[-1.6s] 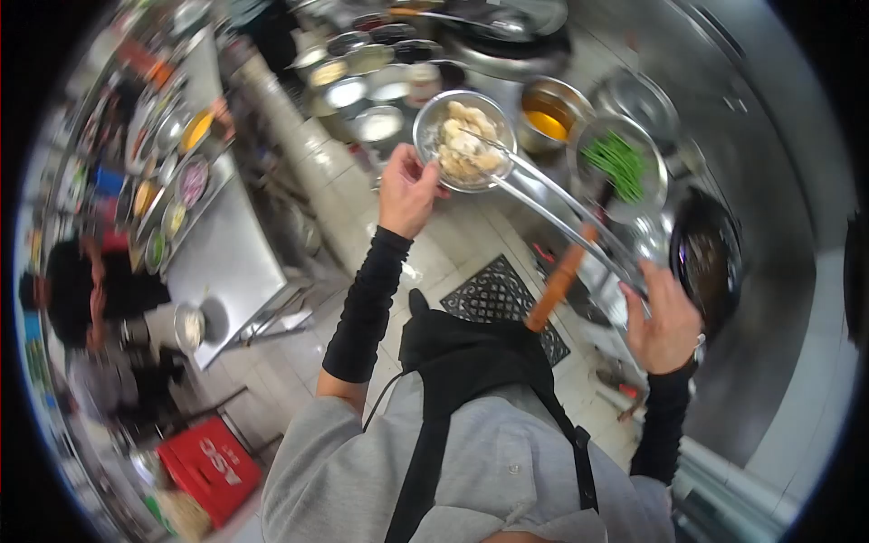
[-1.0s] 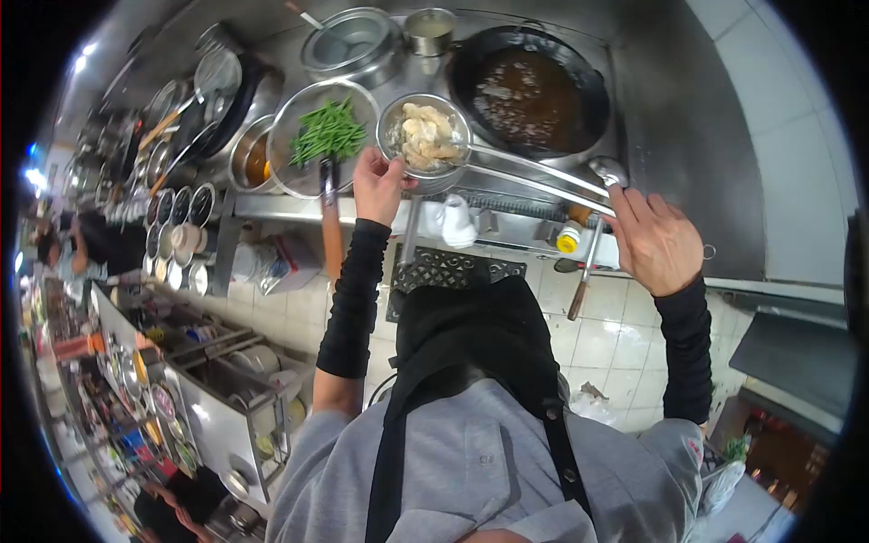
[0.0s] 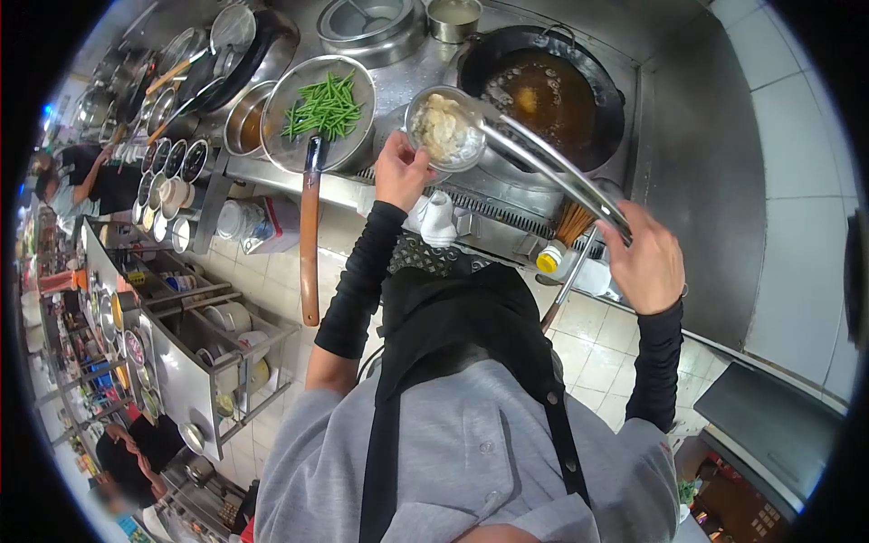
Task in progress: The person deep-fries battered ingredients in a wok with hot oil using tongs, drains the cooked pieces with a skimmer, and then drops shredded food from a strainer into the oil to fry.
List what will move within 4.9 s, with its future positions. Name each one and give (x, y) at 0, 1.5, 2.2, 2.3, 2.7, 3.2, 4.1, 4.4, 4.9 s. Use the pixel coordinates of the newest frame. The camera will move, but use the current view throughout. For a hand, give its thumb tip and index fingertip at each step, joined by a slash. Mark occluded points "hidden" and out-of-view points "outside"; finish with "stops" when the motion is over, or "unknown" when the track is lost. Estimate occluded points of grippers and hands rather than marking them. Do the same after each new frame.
small steel bowl: (445, 129) (452, 109) (462, 124) (453, 119) (449, 107) (461, 110) (459, 123) (442, 146) (414, 124)
long steel tongs: (557, 170) (530, 180) (590, 144) (567, 155) (542, 163) (581, 157) (575, 135) (589, 109) (497, 149)
battered food pieces: (440, 126) (429, 108) (415, 128) (400, 124) (397, 114) (404, 127) (399, 152) (449, 131) (449, 131)
left hand: (424, 149)/(415, 154) (432, 137)/(422, 141) (440, 144)/(432, 145) (434, 142)/(426, 144) (430, 129)/(420, 133) (440, 127)/(431, 130) (439, 134)/(432, 135) (422, 153)/(416, 159) (395, 145)/(386, 151)
right hand: (611, 222)/(624, 209) (587, 234)/(600, 218) (624, 199)/(639, 197) (615, 212)/(632, 206) (598, 223)/(613, 207) (628, 223)/(640, 213) (626, 195)/(640, 190) (610, 132)/(625, 134) (567, 202)/(579, 182)

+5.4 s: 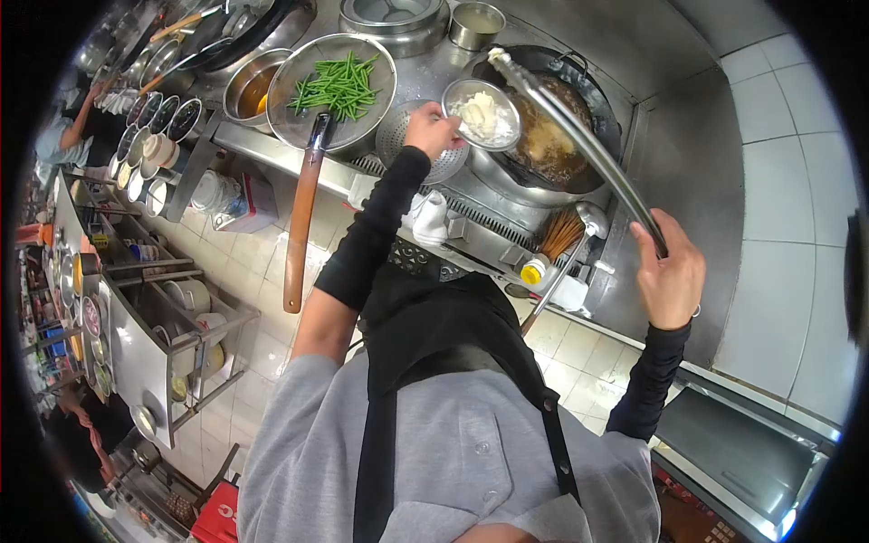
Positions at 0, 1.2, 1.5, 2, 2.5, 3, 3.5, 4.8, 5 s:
small steel bowl: (481, 115) (483, 114) (501, 115) (502, 108) (495, 107) (467, 142) (429, 118) (429, 125) (467, 120)
long steel tongs: (591, 145) (559, 162) (600, 163) (609, 158) (603, 153) (597, 125) (542, 162) (554, 153) (554, 162)
left hand: (457, 120)/(450, 120) (447, 127)/(437, 128) (474, 120)/(467, 118) (476, 113)/(467, 112) (472, 111)/(464, 110) (444, 144)/(435, 146) (415, 133)/(404, 138) (410, 136)/(399, 140) (436, 128)/(427, 130)
right hand: (644, 227)/(657, 216) (609, 223)/(621, 216) (649, 242)/(661, 233) (651, 230)/(664, 222) (651, 224)/(663, 219) (611, 145)/(624, 146) (590, 218)/(605, 216) (610, 210)/(627, 205) (606, 220)/(622, 216)

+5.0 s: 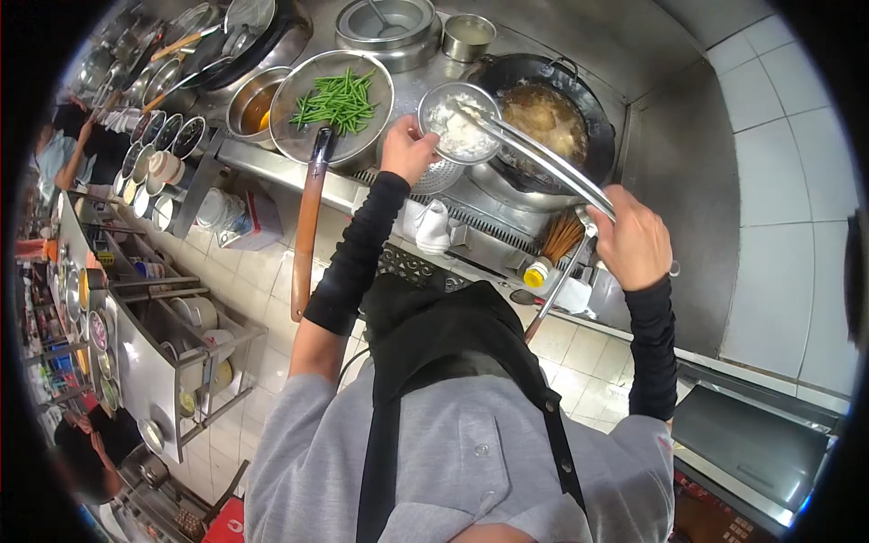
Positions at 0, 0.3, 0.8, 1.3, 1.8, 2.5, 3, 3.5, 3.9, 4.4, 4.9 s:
small steel bowl: (460, 124) (475, 141) (450, 153) (482, 127) (463, 137) (166, 343) (119, 377) stops
long steel tongs: (546, 160) (590, 148) (604, 131) (571, 186) (596, 188) (536, 126) (537, 163) (580, 189) (397, 46) (342, 24) (342, 24)
mesh strainer with wooden handle: (323, 147) (323, 147) (323, 147) (323, 147) (323, 147) (323, 147) (323, 147) (320, 149) (312, 147) (296, 147) (297, 143)
left hand: (433, 137)/(424, 138) (451, 144)/(446, 146) (422, 166)/(416, 167) (454, 140)/(445, 140) (437, 151)/(431, 148) (165, 356)/(167, 361) (203, 280)/(216, 266) (298, 272)/(314, 263) (272, 277)/(280, 273) (241, 271)/(251, 268) (233, 264)/(249, 254)
right hand: (600, 211)/(615, 207) (637, 202)/(647, 201) (634, 176)/(647, 177) (616, 242)/(629, 236) (622, 220)/(635, 222) (542, 173)/(544, 194) (532, 216)/(529, 241) (556, 256)/(556, 267) (427, 100)/(442, 79) (355, 12)/(366, 9) (353, 14)/(365, 8)

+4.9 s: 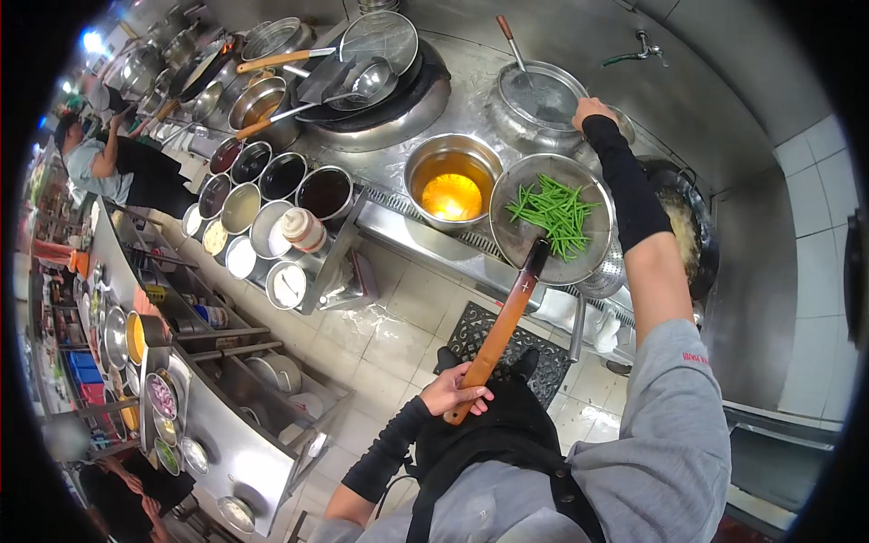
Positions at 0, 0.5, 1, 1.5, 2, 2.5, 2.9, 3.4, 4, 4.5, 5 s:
long steel tongs: (559, 117) (551, 107) (684, 259) (680, 407) (647, 439) (638, 404) (637, 401) hidden hidden hidden hidden
mesh strainer with wooden handle: (536, 255) (538, 256) (540, 255) (541, 253) (541, 253) (541, 253) (541, 253) (541, 253) (535, 245) (539, 278) (501, 223)
green beans: (553, 214) (553, 213) (555, 212) (563, 214) (563, 214) (563, 214) (563, 214) (563, 214) (552, 207) (551, 245) (511, 163)
steel ladle with wooden grip: (677, 360) (677, 360) (677, 360) (677, 360) (677, 360) (677, 360) (677, 360) (677, 360) (711, 400) (650, 361) (587, 339)
left hand: (483, 389)/(490, 374) (483, 395)/(487, 373) (496, 398)/(498, 379) (605, 417)/(610, 408) (557, 425)/(554, 415) (573, 443)/(573, 435) (563, 439)/(561, 430) (632, 415)/(628, 405) (502, 371)/(464, 348) (512, 424)/(517, 387) (475, 491)/(475, 435)
right hand: (580, 114)/(584, 107) (570, 107)/(578, 101) (689, 315)/(705, 296) (666, 443)/(677, 434) (647, 426)/(644, 425) (651, 383)/(649, 379) (651, 381)/(648, 377) (661, 390)/(651, 388) (669, 425)/(666, 430) (628, 419)/(627, 400) (598, 374)/(582, 353)

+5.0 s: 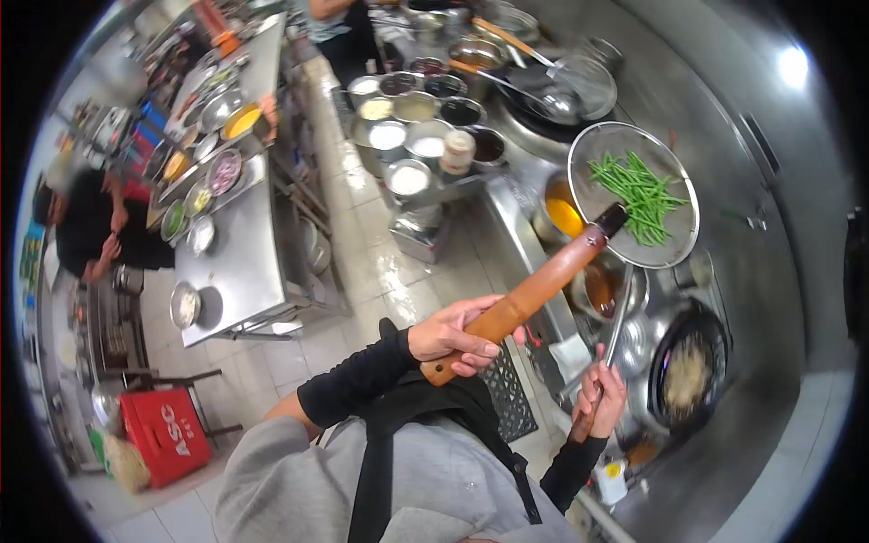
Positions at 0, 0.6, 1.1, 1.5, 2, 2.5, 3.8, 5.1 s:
mesh strainer with wooden handle: (610, 223) (236, 101) (186, 82) (189, 74) (189, 80) (192, 75) (379, 52) (685, 394)
green beans: (635, 197) (265, 78) (200, 89) (212, 95) (227, 111) (227, 111) (227, 111) hidden
steel ladle with wooden grip: (615, 333) (307, 107) (229, 71) (225, 70) (231, 77) (230, 78) (507, 168) (651, 495)
left hand: (497, 354)/(525, 315) (208, 193)/(217, 174) (190, 127)/(191, 118) (191, 128)/(192, 118) (196, 141)/(193, 127) (199, 136)/(196, 123) (294, 174)/(314, 148) (619, 396)/(644, 395)
right hand: (607, 364)/(603, 347) (308, 118)/(305, 119) (242, 79)/(245, 80) (234, 79)/(236, 79) (250, 87)/(251, 89) (251, 94)/(250, 91) (461, 219)/(470, 216) (613, 500)/(613, 501)

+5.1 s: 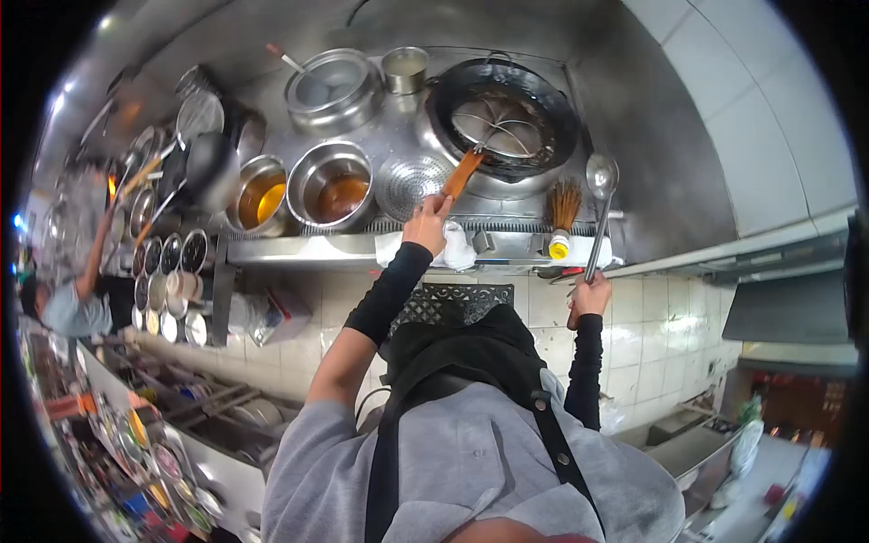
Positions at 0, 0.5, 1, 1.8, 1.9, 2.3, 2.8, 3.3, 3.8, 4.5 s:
steel ladle with wooden grip: (599, 231) (576, 234) (599, 229) (574, 166) (570, 165) (564, 160) (563, 138) (567, 148) (602, 187) hidden
left hand: (435, 230)/(450, 198) (435, 243)/(427, 200) (463, 300)/(445, 308) (434, 275)/(409, 251) (422, 253)/(411, 253) (400, 233)/(403, 235) (407, 241)/(407, 238) (420, 277)/(426, 282) (518, 344)/(510, 341) (457, 300)/(463, 290)
right hand: (580, 277)/(581, 277) (558, 286)/(573, 272) (569, 278)/(570, 287) (564, 195)/(561, 203) (559, 193)/(557, 198) (550, 180)/(549, 184) (568, 166)/(564, 168) (571, 208)/(570, 206) (585, 233)/(589, 236) (509, 311)/(515, 312)

